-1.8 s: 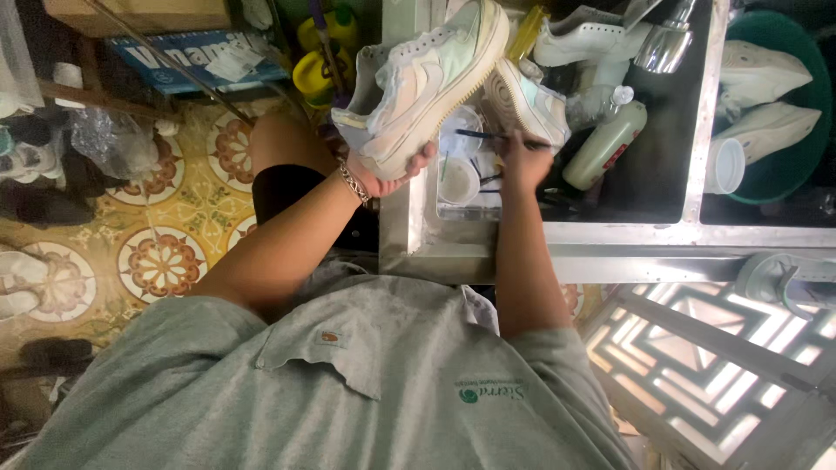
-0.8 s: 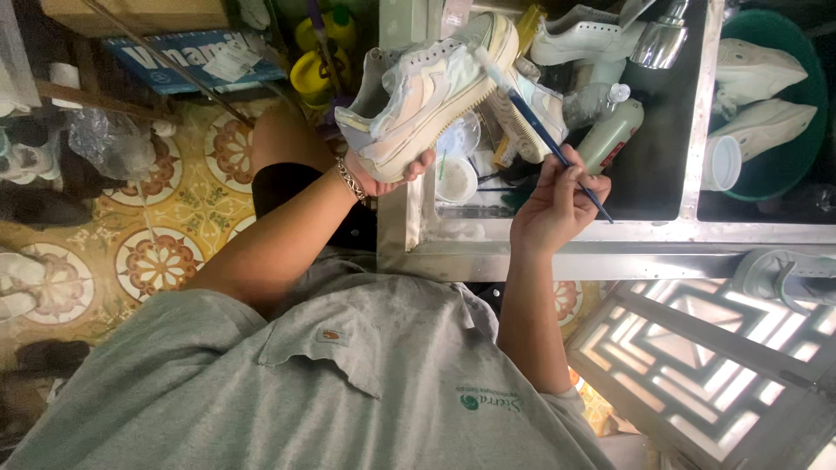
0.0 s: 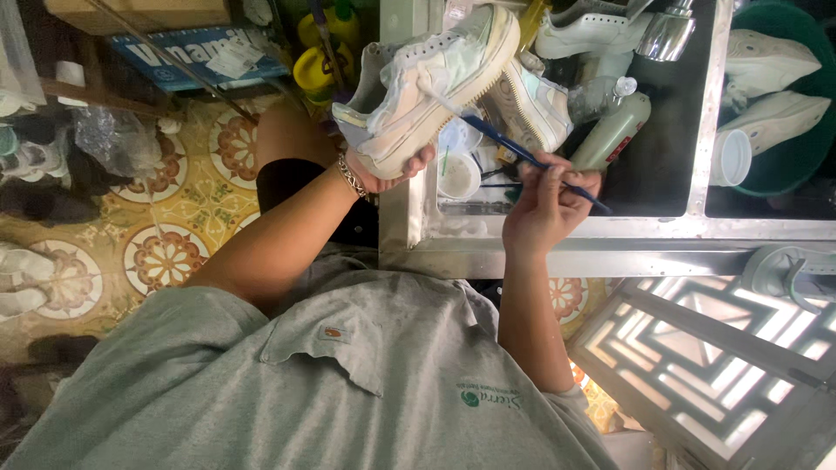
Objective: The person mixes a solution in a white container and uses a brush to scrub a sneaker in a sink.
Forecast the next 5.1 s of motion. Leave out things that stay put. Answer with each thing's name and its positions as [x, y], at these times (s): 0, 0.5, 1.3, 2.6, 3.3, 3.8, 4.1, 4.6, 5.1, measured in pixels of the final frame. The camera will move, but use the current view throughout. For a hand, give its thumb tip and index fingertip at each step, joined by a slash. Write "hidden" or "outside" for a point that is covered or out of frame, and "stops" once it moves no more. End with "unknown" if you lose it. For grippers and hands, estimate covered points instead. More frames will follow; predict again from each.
pastel white sneaker: [426, 89] [416, 84] [419, 86] [420, 77] [416, 75] [429, 79] [435, 78] [449, 86] [446, 88]
blue-handled paintbrush: [515, 149] [562, 132] [493, 135] [499, 125] [500, 143] [505, 125] [482, 119] [581, 139] [590, 90]
left hand: [402, 115]/[434, 134] [397, 120]/[426, 132] [399, 115]/[432, 125] [397, 107]/[428, 124] [394, 106]/[424, 121] [396, 106]/[431, 128] [388, 95]/[433, 114] [393, 114]/[432, 106] [397, 118]/[432, 106]
right hand: [561, 164]/[570, 177] [597, 157]/[599, 168] [512, 128]/[515, 132] [536, 149]/[539, 158] [547, 155]/[552, 164] [526, 121]/[528, 132] [478, 120]/[479, 119] [615, 148]/[615, 161] [647, 111]/[644, 131]

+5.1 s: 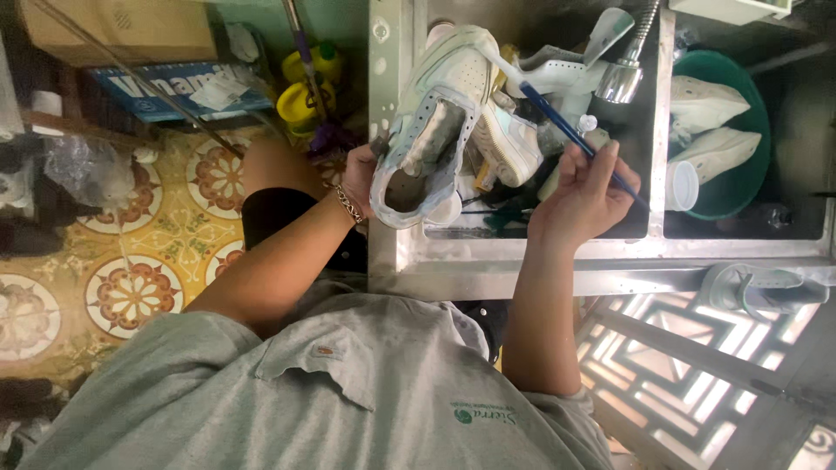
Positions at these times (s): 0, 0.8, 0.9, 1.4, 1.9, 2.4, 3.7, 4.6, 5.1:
pastel white sneaker: [435, 124] [421, 120] [414, 130] [367, 127] [379, 111] [393, 98] [407, 81] [399, 91] [394, 96]
blue-handled paintbrush: [564, 128] [548, 166] [544, 152] [511, 173] [507, 169] [494, 199] [555, 145] hidden hidden
left hand: [390, 150]/[421, 140] [375, 135]/[404, 138] [370, 133]/[392, 137] [345, 123]/[362, 127] [303, 88]/[324, 102] [318, 75]/[323, 48] [408, 77]/[387, 82] [386, 86]/[394, 103] [382, 87]/[392, 97]
right hand: [615, 146]/[613, 163] [583, 187]/[586, 197] [577, 182]/[582, 190] [537, 175]/[541, 188] [531, 167]/[537, 173] [514, 185]/[521, 190] [580, 142]/[572, 148] outside outside

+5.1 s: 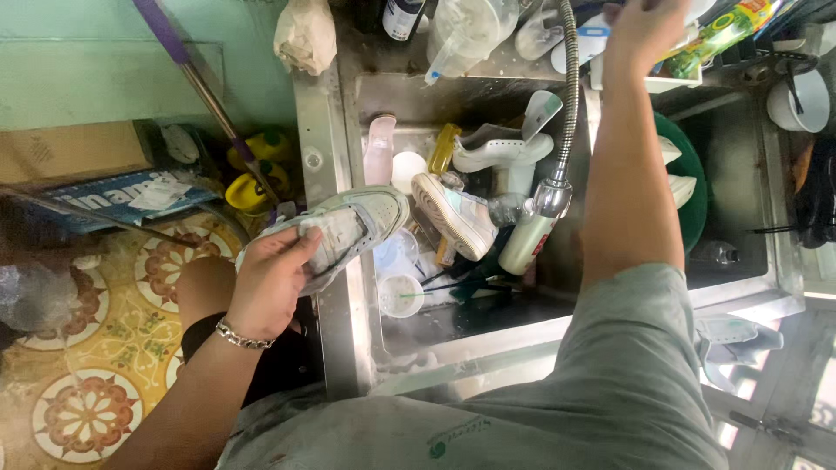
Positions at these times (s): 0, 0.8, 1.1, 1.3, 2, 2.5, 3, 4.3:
pastel white sneaker: [333, 235] [334, 214] [327, 221] stops
blue-handled paintbrush: hidden [448, 230] [428, 241] [428, 239] [436, 239] [439, 254] [440, 254] [475, 223]
left hand: [318, 231]/[331, 234] [321, 225]/[327, 210] [324, 231]/[333, 209] [320, 239]/[319, 243] [318, 235]/[334, 220] [319, 231]/[328, 222] [310, 228]/[312, 220] [309, 222]/[311, 213]
right hand: [642, 2]/outside [499, 234]/[511, 246] [471, 247]/[466, 251] [472, 246]/[470, 249] [481, 254]/[482, 257] [476, 261]/[477, 262] [470, 262]/[484, 264] [508, 233]/[518, 245]

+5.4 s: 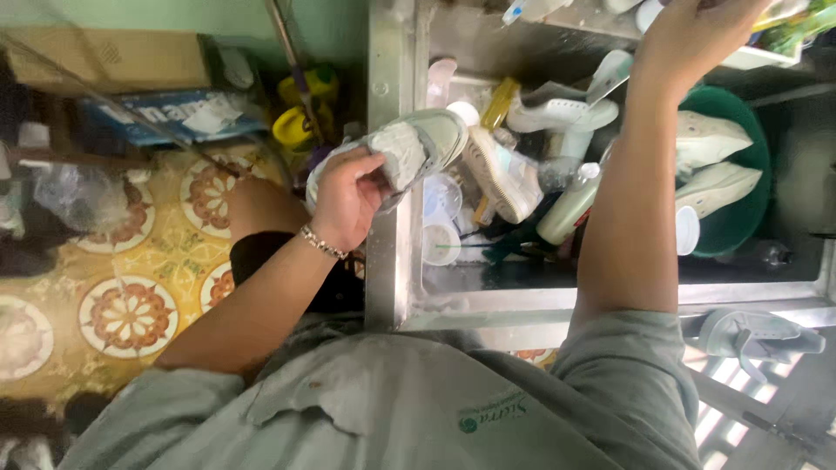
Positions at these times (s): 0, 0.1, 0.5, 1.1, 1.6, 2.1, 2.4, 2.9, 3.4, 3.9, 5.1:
blue-handled paintbrush: [728, 47] [746, 32] [511, 167] [508, 188] [510, 212] [550, 224] [561, 226] [539, 221] [610, 130] hidden [555, 182]
left hand: [389, 149]/[377, 160] [384, 161]/[391, 160] [374, 163]/[376, 160] [380, 169]/[377, 169] [378, 167]/[378, 163] [379, 149]/[410, 156] [428, 177]/[443, 150] [425, 170]/[446, 149] [421, 160]/[434, 135] [415, 163]/[427, 138] [421, 156]/[428, 129]

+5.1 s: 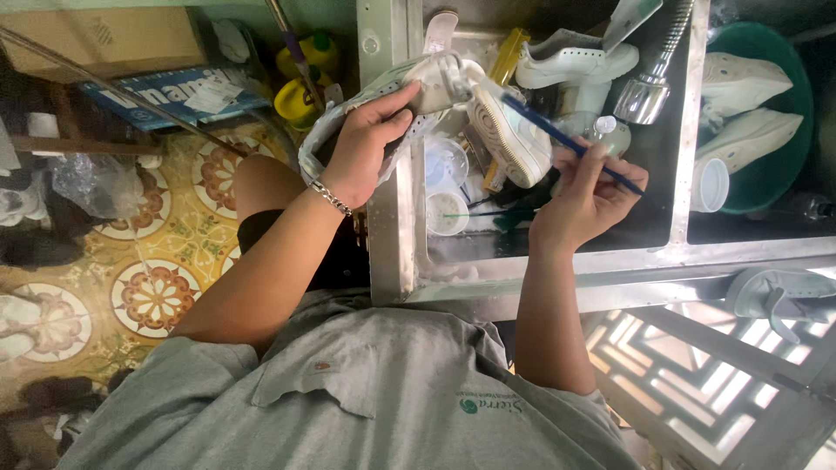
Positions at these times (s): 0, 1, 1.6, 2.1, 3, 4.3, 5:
blue-handled paintbrush: [555, 133] hidden [579, 65] [550, 117] [564, 152] [564, 144] [548, 139]
right hand: [607, 150]/[606, 166] outside [644, 72]/[652, 92] [594, 119]/[599, 132] [595, 143]/[600, 158] [600, 137]/[614, 153] [596, 145]/[602, 158]

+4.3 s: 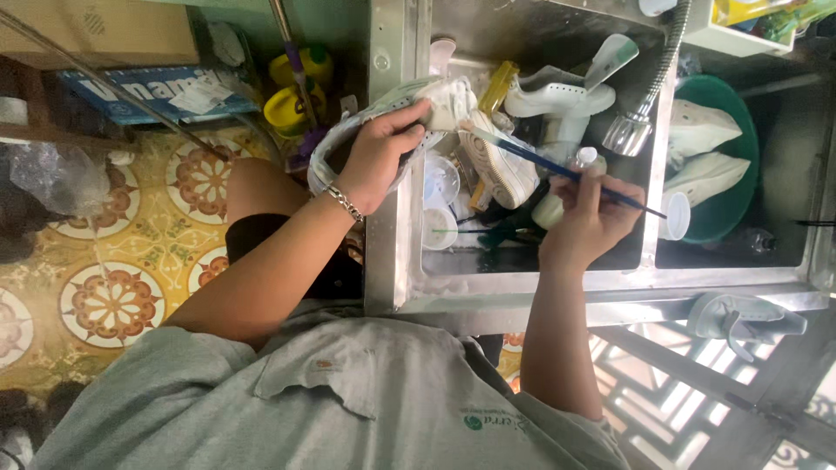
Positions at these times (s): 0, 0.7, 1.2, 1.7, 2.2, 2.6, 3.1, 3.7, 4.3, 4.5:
pastel white sneaker: [393, 123] [393, 121] [396, 93] [395, 31] [420, 78] [395, 101] stops
blue-handled paintbrush: [562, 170] [547, 164] [550, 191] [545, 229] [513, 224] [551, 227] [588, 233] [599, 235] [562, 227] [557, 236]
pastel white sneaker: [500, 162] [500, 162] [500, 162] [500, 162] [500, 162] [500, 162] [501, 158] [518, 175] [482, 203] [464, 204]
left hand: [424, 129]/[428, 99] [420, 124]/[424, 97] [415, 98]/[416, 64] outside [470, 81]/[472, 69] [506, 208]/[508, 195] [518, 160]/[484, 175] [510, 165]/[504, 184] [444, 208]/[471, 207] [420, 214]/[440, 215]
right hand: [594, 166]/[606, 181] [590, 172]/[595, 184] [590, 206]/[590, 220] [569, 237]/[571, 247] [512, 225]/[517, 227] [567, 228]/[576, 224] [610, 230]/[616, 231] [618, 233]/[624, 234] [596, 240]/[601, 242] [583, 246]/[587, 245]

